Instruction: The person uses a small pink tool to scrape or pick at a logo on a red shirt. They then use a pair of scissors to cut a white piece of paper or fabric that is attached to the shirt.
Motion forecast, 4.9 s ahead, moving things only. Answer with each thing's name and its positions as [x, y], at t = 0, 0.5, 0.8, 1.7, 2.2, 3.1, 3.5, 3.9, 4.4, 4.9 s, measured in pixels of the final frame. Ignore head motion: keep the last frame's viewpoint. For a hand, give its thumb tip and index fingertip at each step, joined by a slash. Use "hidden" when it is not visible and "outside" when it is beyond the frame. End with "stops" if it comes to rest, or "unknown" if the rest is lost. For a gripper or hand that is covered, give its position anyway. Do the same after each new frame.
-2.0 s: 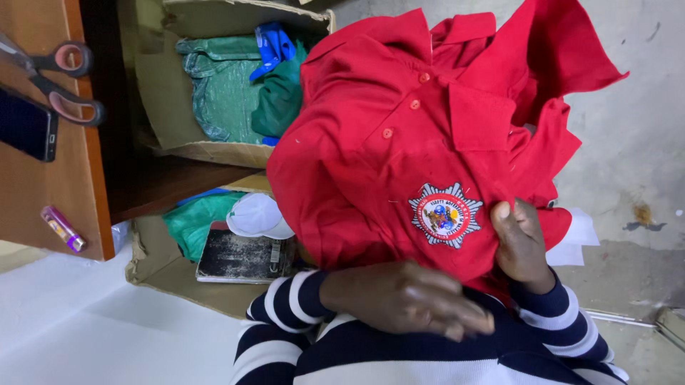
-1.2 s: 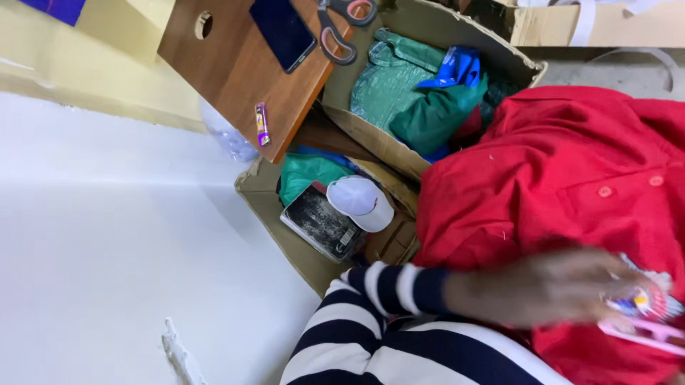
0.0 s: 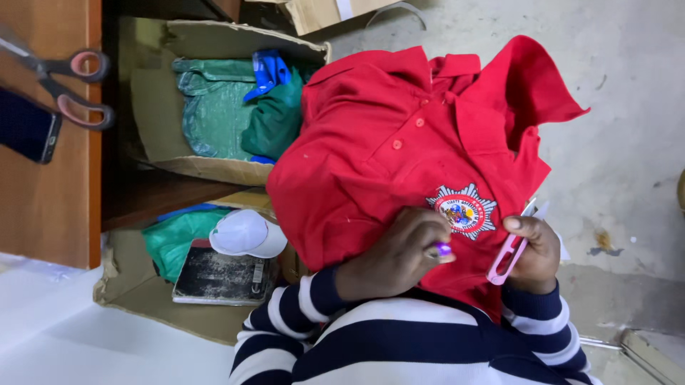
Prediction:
red polo shirt with embroidered logos: [401, 171] [428, 140] [400, 143] [398, 154] [393, 162] [394, 167] [393, 169] [395, 169] [393, 166] [395, 159]
purple lighter: [439, 251] [415, 197] [399, 160] [407, 209] [406, 218] [406, 217] [399, 212] [403, 214] [408, 218] [414, 221]
pink thread snips: [513, 247] [531, 261] [491, 219] [495, 237] [489, 245] [483, 255] [484, 254] [484, 255] [480, 255] [487, 245]
left hand: [448, 259]/[447, 249] [421, 170]/[430, 151] [400, 174]/[406, 167] [396, 219]/[421, 235] [408, 225]/[416, 242] [409, 218]/[392, 246] [398, 211]/[388, 239] [405, 207]/[398, 232] [420, 219]/[407, 245] [420, 225]/[413, 240]
right hand: [504, 238]/[504, 227] [526, 236]/[517, 227] [501, 194]/[472, 168] [498, 221]/[465, 186] [481, 235]/[487, 218] [477, 248]/[486, 241] [480, 246]/[489, 227] [478, 249]/[495, 247] [473, 252]/[503, 254] [493, 230]/[473, 189]

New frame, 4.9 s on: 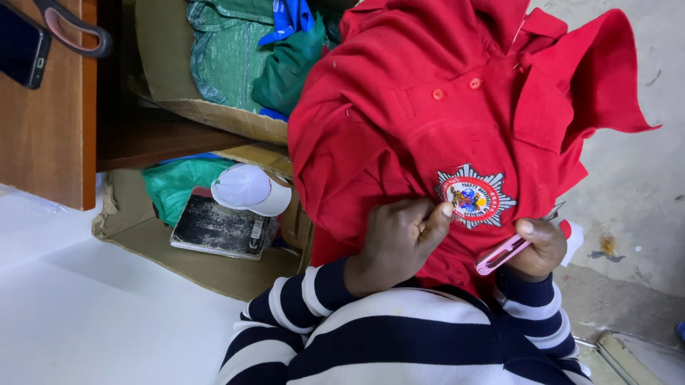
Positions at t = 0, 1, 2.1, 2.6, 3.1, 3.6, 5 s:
purple lighter: [444, 212] hidden [443, 254] stops
pink thread snips: [514, 245] [520, 251] [520, 228] [436, 172] [423, 205] [430, 197] [433, 197]
left hand: [450, 218]/[435, 230] [428, 199]/[407, 226] [494, 262]/[489, 223] [424, 191]/[451, 167] [429, 220]/[441, 199] [434, 215]/[444, 189] [432, 217]/[449, 189]
right hand: [524, 231]/[510, 183] [531, 228]/[511, 171] [496, 229]/[530, 212] [492, 219]/[493, 185] [505, 209]/[507, 168] [503, 212]/[507, 167] [501, 214]/[508, 172]

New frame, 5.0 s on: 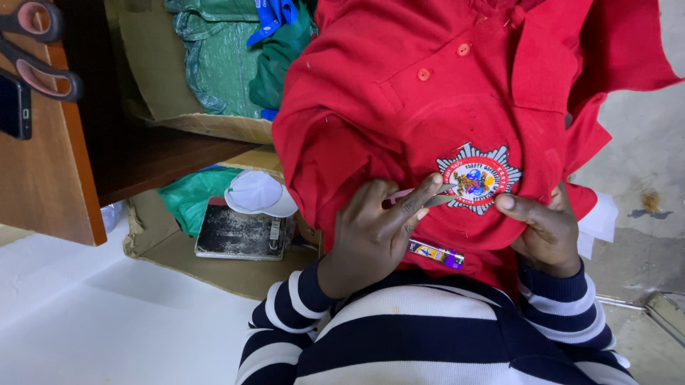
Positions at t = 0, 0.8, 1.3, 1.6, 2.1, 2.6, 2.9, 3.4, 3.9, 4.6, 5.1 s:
pink thread snips: [420, 196] [422, 196] [424, 199] [420, 197] [417, 204] [416, 202] [424, 201] [419, 201] [427, 214] [443, 217] [442, 216]
left hand: [424, 215]/[434, 187] [431, 214]/[436, 190] [425, 219]/[430, 189] [425, 210]/[424, 194] [422, 216]/[427, 198] [424, 216]/[427, 198] [427, 212]/[433, 198] [424, 214]/[425, 196] [431, 221]/[436, 204] [438, 233]/[463, 220] [441, 232]/[463, 217]
right hand: [499, 202]/[504, 154] [501, 201]/[503, 168] [498, 203]/[500, 156] [493, 205]/[494, 162] [496, 206]/[498, 161] [497, 207]/[499, 160] [493, 209]/[494, 164] [493, 209]/[496, 162] [510, 201]/[502, 168] [503, 186]/[506, 195] [501, 187]/[502, 195]

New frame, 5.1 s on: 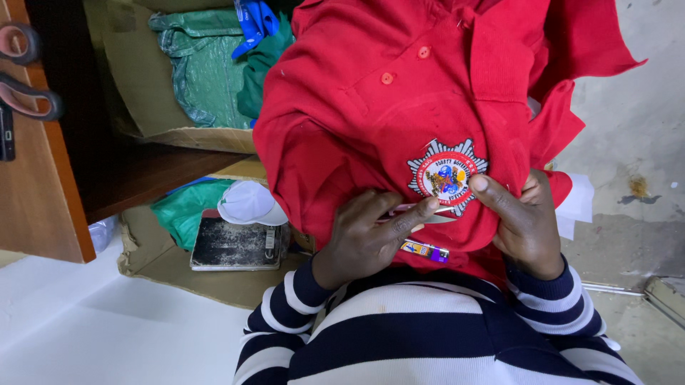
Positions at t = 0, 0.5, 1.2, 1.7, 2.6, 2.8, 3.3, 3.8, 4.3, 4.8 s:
red polo shirt with embroidered logos: [393, 126] [393, 128] [390, 130] [392, 129] [393, 132] [391, 130] [395, 129] [392, 129] [370, 124] [379, 119]
pink thread snips: [420, 212] [421, 211] [410, 202] [418, 190] [421, 200] [424, 202] [460, 239] [447, 184] [433, 129] [455, 163]
left hand: [420, 228]/[438, 211] [412, 220]/[441, 209] [403, 205]/[439, 206] [413, 197]/[443, 199] [409, 210]/[445, 211] [413, 214]/[444, 212] [446, 247]/[464, 239] [264, 152]/[261, 147] [422, 125]/[416, 107] [444, 174]/[432, 157]
right hand: [473, 180]/[475, 187] [472, 178]/[473, 183] [474, 188]/[462, 167] [474, 182]/[464, 172] [467, 184]/[463, 181] [472, 188]/[466, 183] [517, 156]/[472, 147] [455, 193]/[467, 163] [443, 190]/[456, 165] [435, 161]/[417, 145]

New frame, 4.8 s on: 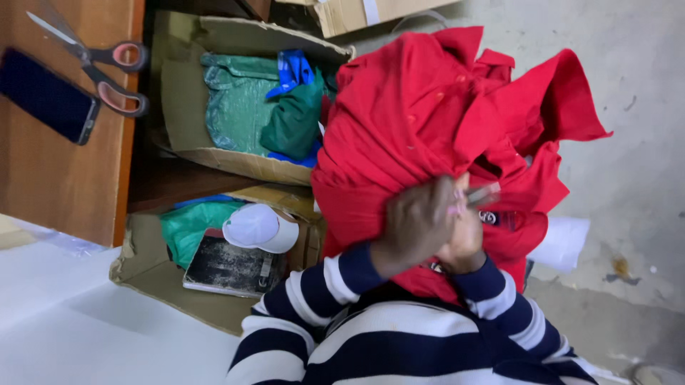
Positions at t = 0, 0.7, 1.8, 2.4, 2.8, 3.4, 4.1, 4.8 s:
red polo shirt with embroidered logos: [401, 160] [417, 160] [401, 164] [421, 176] [382, 170] [375, 166] stops
pink thread snips: [467, 199] [373, 179] [378, 183] [311, 178] [365, 202] [416, 224] [386, 204] [392, 220]
left hand: [457, 207]/[448, 193] [366, 194]/[369, 180] [373, 184]/[384, 149] [322, 173]/[337, 162] [423, 223]/[430, 189] [429, 229]/[427, 211] [418, 217]/[413, 233] [418, 233]/[424, 237]
right hand: [443, 205]/[427, 190] [520, 171]/[477, 151] [512, 227]/[509, 217] [513, 225]/[521, 220] [449, 222]/[434, 207] [510, 211]/[489, 188] [499, 224]/[480, 193] [496, 231]/[485, 193]

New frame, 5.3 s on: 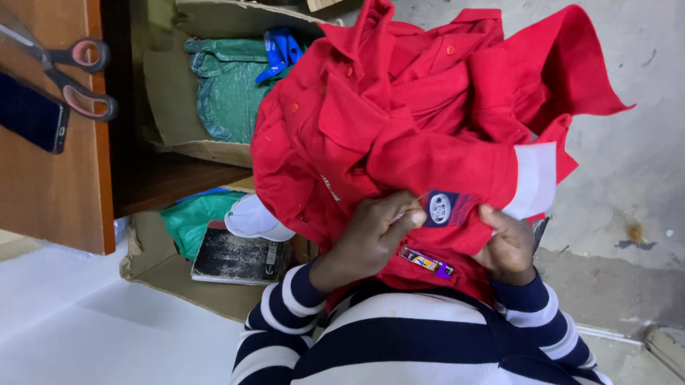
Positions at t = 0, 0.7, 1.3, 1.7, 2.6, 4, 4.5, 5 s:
pink thread snips: [401, 214] [411, 223] [417, 224] [419, 221] [418, 222] [423, 219] [437, 207] [441, 204]
left hand: [419, 213]/[414, 228] [421, 238]/[421, 215] [426, 233]/[422, 210] [426, 231]/[425, 211] [427, 234]/[429, 214] [427, 230]/[445, 218] [435, 221]/[449, 207] [438, 214]/[454, 189]
right hand: [510, 211]/[494, 184] [528, 216]/[512, 195] [514, 225]/[492, 195] [509, 229]/[488, 197] [510, 229]/[489, 199] [498, 233]/[481, 203] [492, 225]/[477, 194] [497, 223]/[486, 191]

